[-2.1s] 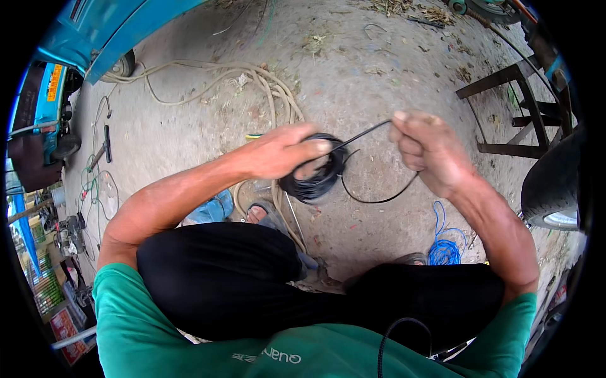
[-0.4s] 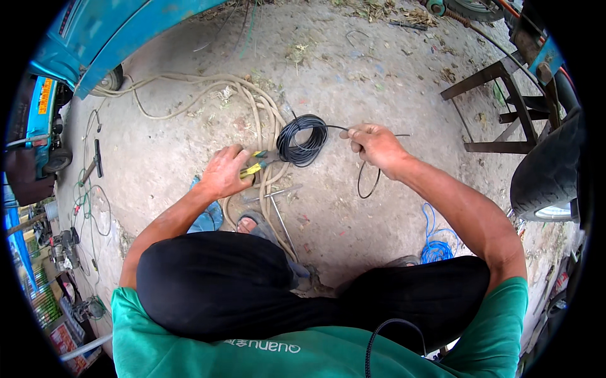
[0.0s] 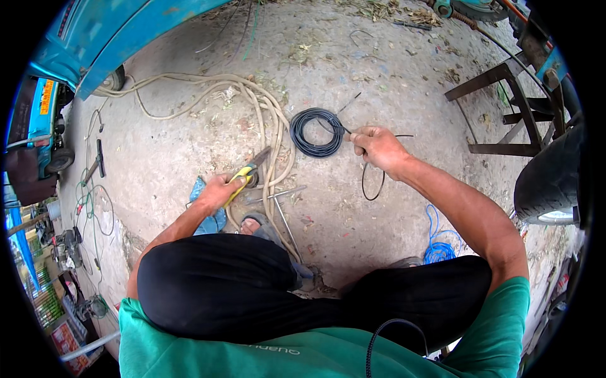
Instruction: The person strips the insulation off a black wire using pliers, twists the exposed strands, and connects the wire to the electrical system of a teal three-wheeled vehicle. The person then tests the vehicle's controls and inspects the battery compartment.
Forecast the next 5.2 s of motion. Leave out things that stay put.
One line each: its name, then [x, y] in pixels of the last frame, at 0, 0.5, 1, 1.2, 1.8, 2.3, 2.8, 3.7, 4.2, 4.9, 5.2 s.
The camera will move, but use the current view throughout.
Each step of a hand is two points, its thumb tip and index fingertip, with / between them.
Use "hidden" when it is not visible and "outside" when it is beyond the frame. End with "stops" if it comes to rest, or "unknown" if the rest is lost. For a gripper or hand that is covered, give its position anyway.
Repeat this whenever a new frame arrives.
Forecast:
yellow-handled pliers: [246, 173] [309, 165] [321, 163] [324, 160] [324, 160] [327, 158] [328, 166] [327, 169] [329, 168] [322, 165] [327, 177]
short length of black wire: [370, 198] [374, 201] [378, 198] [379, 199] [381, 198] [376, 202] [380, 201] [370, 202] [366, 202] [356, 196] [362, 196]
left hand: [243, 183]/[240, 189] [301, 182]/[307, 179] [313, 175]/[321, 174] [317, 175]/[323, 173] [319, 174]/[324, 173] [324, 174]/[318, 181] [326, 182]/[324, 186] [325, 180]/[323, 188] [326, 187]/[328, 185] [324, 178]/[320, 188] [318, 198]/[315, 194]
right hand: [351, 138]/[348, 144] [356, 144]/[353, 147] [355, 149]/[355, 152] [353, 151]/[353, 154] [355, 155]/[357, 157] [352, 151]/[357, 153] [358, 156]/[361, 158] [354, 156]/[356, 160] [355, 156]/[356, 160] [356, 145]/[348, 147] [359, 143]/[351, 146]

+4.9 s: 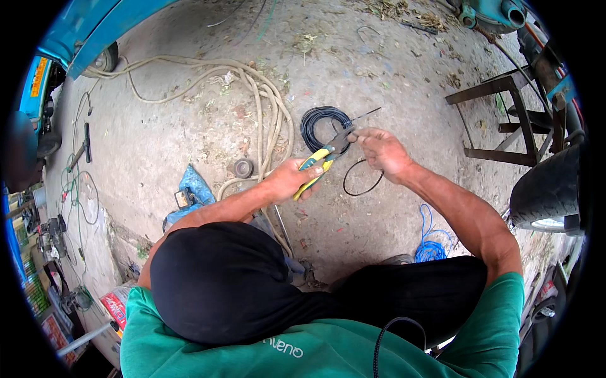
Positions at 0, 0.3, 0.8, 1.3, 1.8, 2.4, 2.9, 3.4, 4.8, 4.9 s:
coil of black wire: [326, 131] [326, 131] [307, 134] [274, 131] [128, 235] [186, 282] [187, 287] hidden hidden hidden
yellow-handled pliers: [324, 157] [326, 170] [306, 195] [306, 195] [306, 195] [306, 195] [306, 195] [306, 195] [314, 116] [327, 119]
short length of black wire: [355, 191] [362, 191] [368, 168] [360, 163] [357, 158] [356, 153] [355, 155] [338, 120] [376, 147] [376, 151]
left hand: [325, 171]/[319, 181] [316, 191]/[312, 187] [327, 164]/[337, 148] [303, 148]/[311, 136] [144, 237]/[133, 231] [222, 288]/[215, 279] [217, 286]/[204, 280] [192, 252]/[186, 245] [280, 166]/[277, 142] [290, 164]/[295, 136]
right hand: [358, 140]/[350, 141] [363, 138]/[353, 140] [381, 123]/[374, 127] [381, 120]/[374, 125] [379, 110]/[372, 115] [371, 107]/[363, 111] [374, 109]/[366, 110] [363, 120]/[351, 117] [426, 131]/[414, 119] [427, 131]/[416, 119]

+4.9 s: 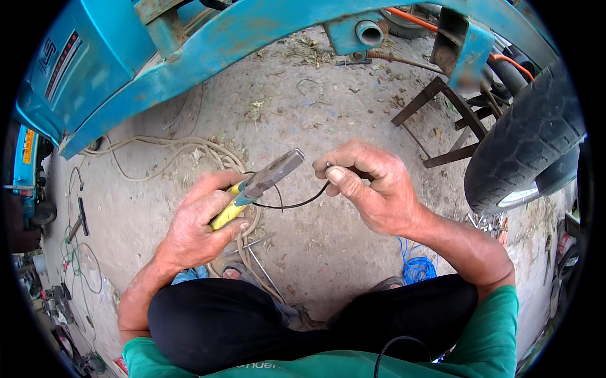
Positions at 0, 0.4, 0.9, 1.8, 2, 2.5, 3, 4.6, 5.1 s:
yellow-handled pliers: [251, 190] [265, 191] [263, 191] [261, 196] [260, 198] [257, 205] [264, 208] [257, 203] [262, 197]
short length of black wire: [294, 204] [301, 200] [299, 198] [301, 161] [303, 161] [293, 163] [267, 168] [273, 171] [285, 205]
left hand: [241, 226]/[239, 205] [249, 221]/[251, 197] [247, 218]/[246, 196] [244, 222]/[242, 201] [243, 223]/[241, 203] [244, 225]/[231, 215] [248, 227]/[239, 216] [258, 231]/[238, 219] [265, 225]/[246, 214]
right hand: [332, 176]/[324, 168] [329, 180]/[325, 170] [326, 178]/[322, 167] [332, 188]/[330, 176] [331, 190]/[340, 185] [325, 195]/[324, 181] [323, 192]/[325, 204] [317, 175]/[306, 188] [306, 175]/[303, 173]

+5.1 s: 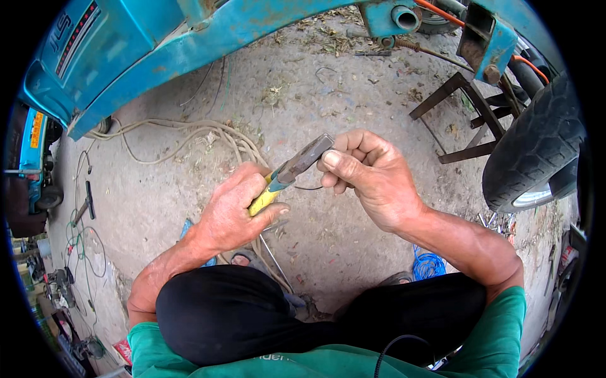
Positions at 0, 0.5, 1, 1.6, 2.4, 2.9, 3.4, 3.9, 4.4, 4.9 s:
yellow-handled pliers: [282, 179] [283, 177] [278, 180] [278, 181] [286, 197] [287, 198] [287, 198] [289, 202] [297, 224] [298, 228]
short length of black wire: [308, 187] [315, 197] [316, 205] [337, 213] [299, 174] [295, 210] [288, 183] [282, 189] [309, 153] [334, 157]
left hand: [282, 209]/[263, 197] [273, 210]/[269, 183] [271, 211]/[264, 190] [268, 210]/[261, 190] [269, 215]/[262, 205] [282, 226]/[273, 210] [286, 227]/[275, 209] [285, 233]/[280, 222] [287, 217]/[289, 199] [314, 176]/[327, 161]
right hand: [331, 157]/[327, 155] [344, 159]/[342, 157] [342, 160]/[340, 159] [342, 164]/[344, 163] [343, 182]/[343, 192] [342, 178]/[337, 187] [348, 177]/[336, 186] [343, 175]/[337, 186] [335, 178]/[334, 181] [335, 187]/[340, 189]

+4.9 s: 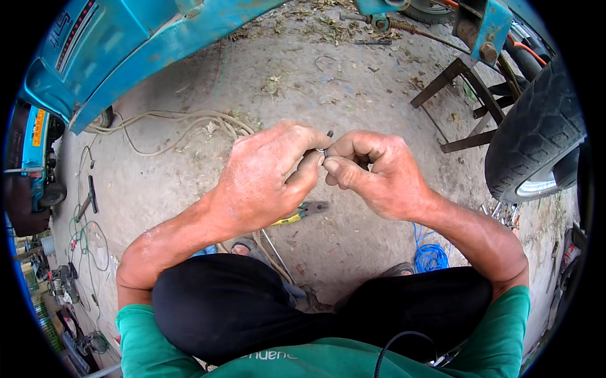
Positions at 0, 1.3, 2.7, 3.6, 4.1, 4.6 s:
short length of black wire: [328, 138] [326, 146] [325, 141] [316, 144] [307, 144] [308, 149]
left hand: [308, 158]/[320, 142] [304, 182]/[310, 153] [304, 182]/[314, 158] [300, 159]/[303, 160] [296, 153]/[299, 160] [297, 167]/[293, 157]
right hand: [330, 168]/[335, 172] [323, 180]/[321, 182] [323, 170]/[327, 183] [316, 160]/[316, 181] [322, 173]/[316, 193] [318, 178]/[312, 195]

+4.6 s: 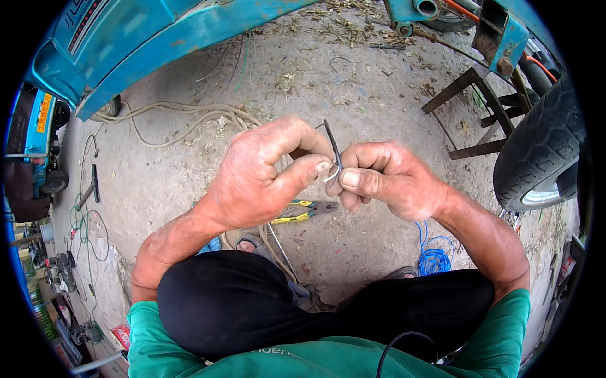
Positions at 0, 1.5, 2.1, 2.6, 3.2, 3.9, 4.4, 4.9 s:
short length of black wire: [333, 146] [311, 152] [311, 147] [318, 191] [324, 169] [325, 166] [332, 151] [333, 150]
left hand: [321, 163]/[317, 153] [283, 127]/[285, 136] [269, 125]/[274, 133] [306, 152]/[304, 156] [288, 124]/[299, 127] [313, 156]/[312, 156] [313, 142]/[305, 152] [308, 137]/[308, 147]
right hand: [343, 175]/[334, 192] [339, 178]/[335, 191] [351, 178]/[342, 187] [330, 196]/[325, 188] [334, 179]/[342, 173] [334, 175]/[342, 168] [338, 155]/[342, 151] [340, 155]/[343, 147]

